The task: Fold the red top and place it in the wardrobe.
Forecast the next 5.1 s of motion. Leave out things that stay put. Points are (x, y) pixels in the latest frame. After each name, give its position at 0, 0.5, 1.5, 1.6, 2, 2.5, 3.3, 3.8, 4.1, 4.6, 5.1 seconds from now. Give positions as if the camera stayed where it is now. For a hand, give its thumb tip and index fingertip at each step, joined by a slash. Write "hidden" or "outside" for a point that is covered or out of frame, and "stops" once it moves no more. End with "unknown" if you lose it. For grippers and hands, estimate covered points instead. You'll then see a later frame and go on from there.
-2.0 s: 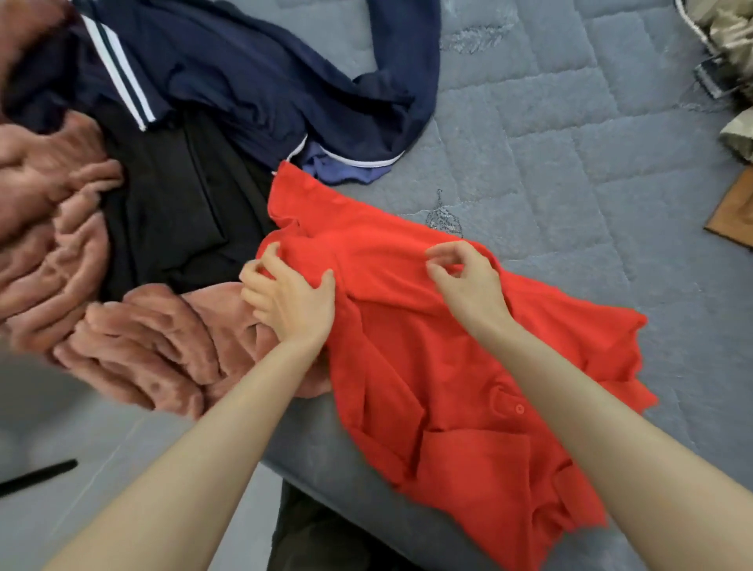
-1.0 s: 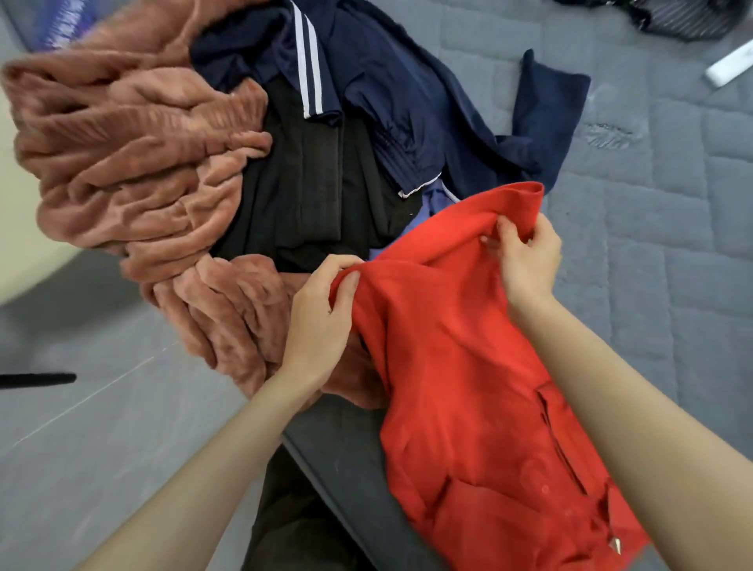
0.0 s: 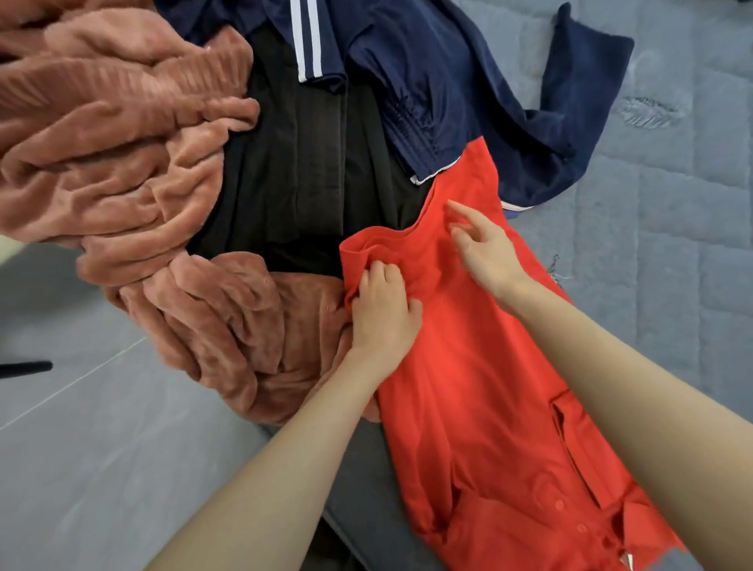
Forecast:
red polo top: (488, 383) (465, 389) (414, 320) (414, 319) (445, 350) (477, 383) (444, 356) (442, 342) (475, 384) (466, 386) (449, 359)
left hand: (412, 294)/(401, 280) (235, 372)/(201, 358) outside/(532, 538) outside/(530, 540) outside outside (518, 568)/(548, 528) (532, 540)/(541, 497) outside/(604, 567) (477, 500)/(475, 468) (454, 370)/(427, 329)
right hand: (455, 231)/(444, 203) (418, 276)/(418, 246) (632, 464)/(658, 480) (619, 464)/(642, 490) (687, 507)/(690, 500) outside (639, 473)/(682, 457) (621, 449)/(639, 439) (678, 492)/(692, 480) (605, 370)/(624, 355) (529, 419)/(560, 417)

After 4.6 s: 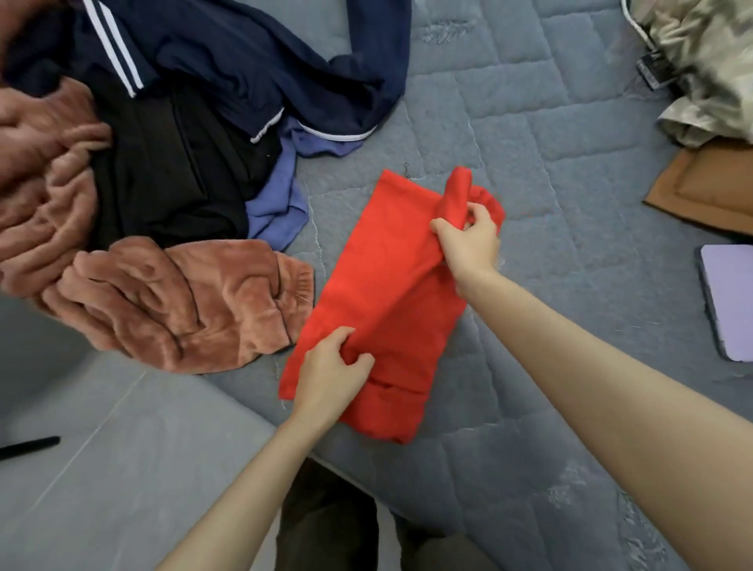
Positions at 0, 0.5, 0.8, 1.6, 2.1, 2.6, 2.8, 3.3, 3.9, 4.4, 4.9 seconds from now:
red polo top: (394, 306) (370, 290) (374, 288) (373, 310) (495, 236) (453, 350) (447, 349) (454, 350) (445, 334) (448, 332) (434, 340)
left hand: (365, 353)/(364, 334) (334, 272)/(309, 253) (356, 254)/(329, 242) (336, 303)/(350, 264) (392, 267)/(406, 243) (417, 347)/(383, 320) (433, 327)/(394, 302) (425, 317)/(424, 311) (414, 267)/(401, 281) (408, 285)/(389, 279) (398, 298)/(392, 305)
right hand: (432, 218)/(451, 205) (414, 292)/(445, 284) (408, 296)/(421, 291) (411, 351)/(419, 283) (541, 311)/(557, 289) (489, 351)/(520, 341) (474, 342)/(485, 328) (483, 344)/(471, 339) (489, 311)/(532, 318) (500, 313)/(534, 311) (472, 313)/(501, 303)

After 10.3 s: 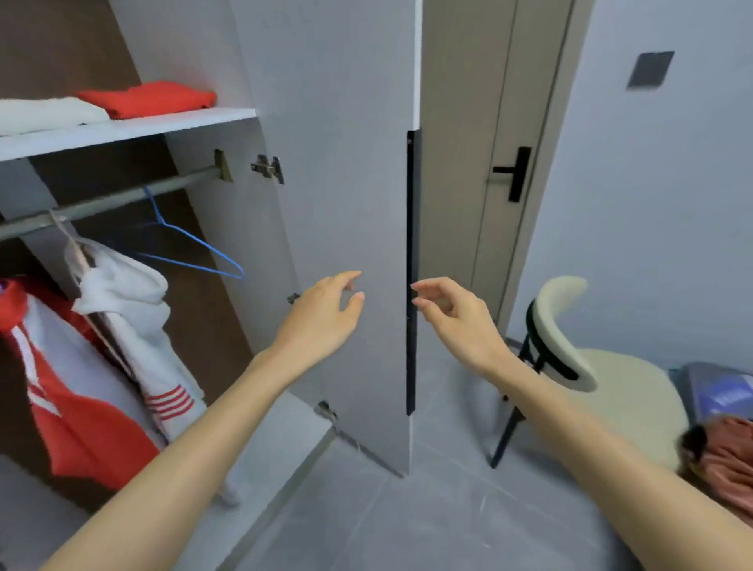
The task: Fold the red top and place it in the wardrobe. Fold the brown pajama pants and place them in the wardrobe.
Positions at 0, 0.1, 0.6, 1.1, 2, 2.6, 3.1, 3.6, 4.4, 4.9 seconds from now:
brown fleece pajama pants: (724, 461) (724, 461) (724, 461) (724, 461) outside outside outside outside (506, 557) (394, 506)
left hand: (359, 290)/(359, 267) (419, 313)/(419, 289) outside outside outside (742, 475)/(752, 461) (658, 508)/(640, 508) (541, 533)/(537, 541) (389, 491)/(398, 480) (310, 514)/(293, 500)
right hand: (422, 299)/(410, 288) (484, 333)/(473, 320) outside outside outside outside outside (628, 535)/(597, 509) (628, 451)/(625, 445) (551, 398)/(548, 394)

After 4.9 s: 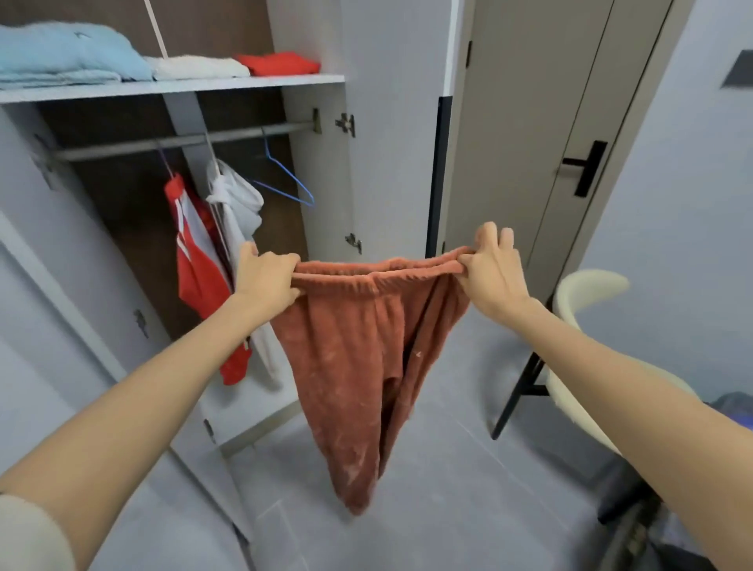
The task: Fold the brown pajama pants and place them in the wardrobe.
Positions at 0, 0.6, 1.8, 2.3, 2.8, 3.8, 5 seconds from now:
brown fleece pajama pants: (365, 353) (371, 348) (418, 363) (447, 388) (448, 417) (590, 405) (716, 295)
left hand: (299, 284)/(292, 272) (318, 280)/(312, 288) (412, 298)/(414, 276) (435, 315)/(425, 306) (470, 334)/(468, 317) (608, 344)/(610, 329) (739, 236)/(732, 223)
right hand: (454, 262)/(462, 270) (432, 262)/(450, 266) (465, 309)/(481, 279) (500, 322)/(498, 286) (537, 343)/(522, 342) (696, 363)/(695, 362) outside

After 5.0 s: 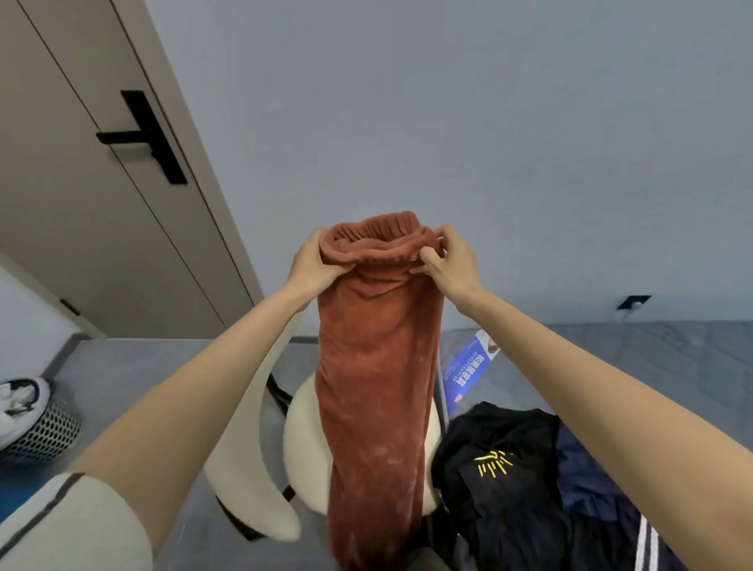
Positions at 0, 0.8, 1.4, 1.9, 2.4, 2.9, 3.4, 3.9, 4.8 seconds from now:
brown fleece pajama pants: (379, 383) (375, 380) (379, 391) (380, 389) (376, 394) (373, 391) (371, 408) (367, 432) (373, 438)
left hand: (359, 264)/(343, 239) (366, 328)/(363, 314) (369, 349)/(359, 349) (366, 353)/(343, 339) (372, 359)/(373, 325) (359, 357)/(355, 342) (346, 374)/(356, 354) (354, 419)/(353, 414) (362, 417)/(335, 407)
right hand: (426, 254)/(424, 247) (399, 334)/(398, 327) (398, 352)/(416, 350) (398, 353)/(415, 334) (391, 366)/(399, 329) (385, 358)/(392, 340) (409, 374)/(395, 355) (387, 428)/(385, 424) (385, 429)/(405, 407)

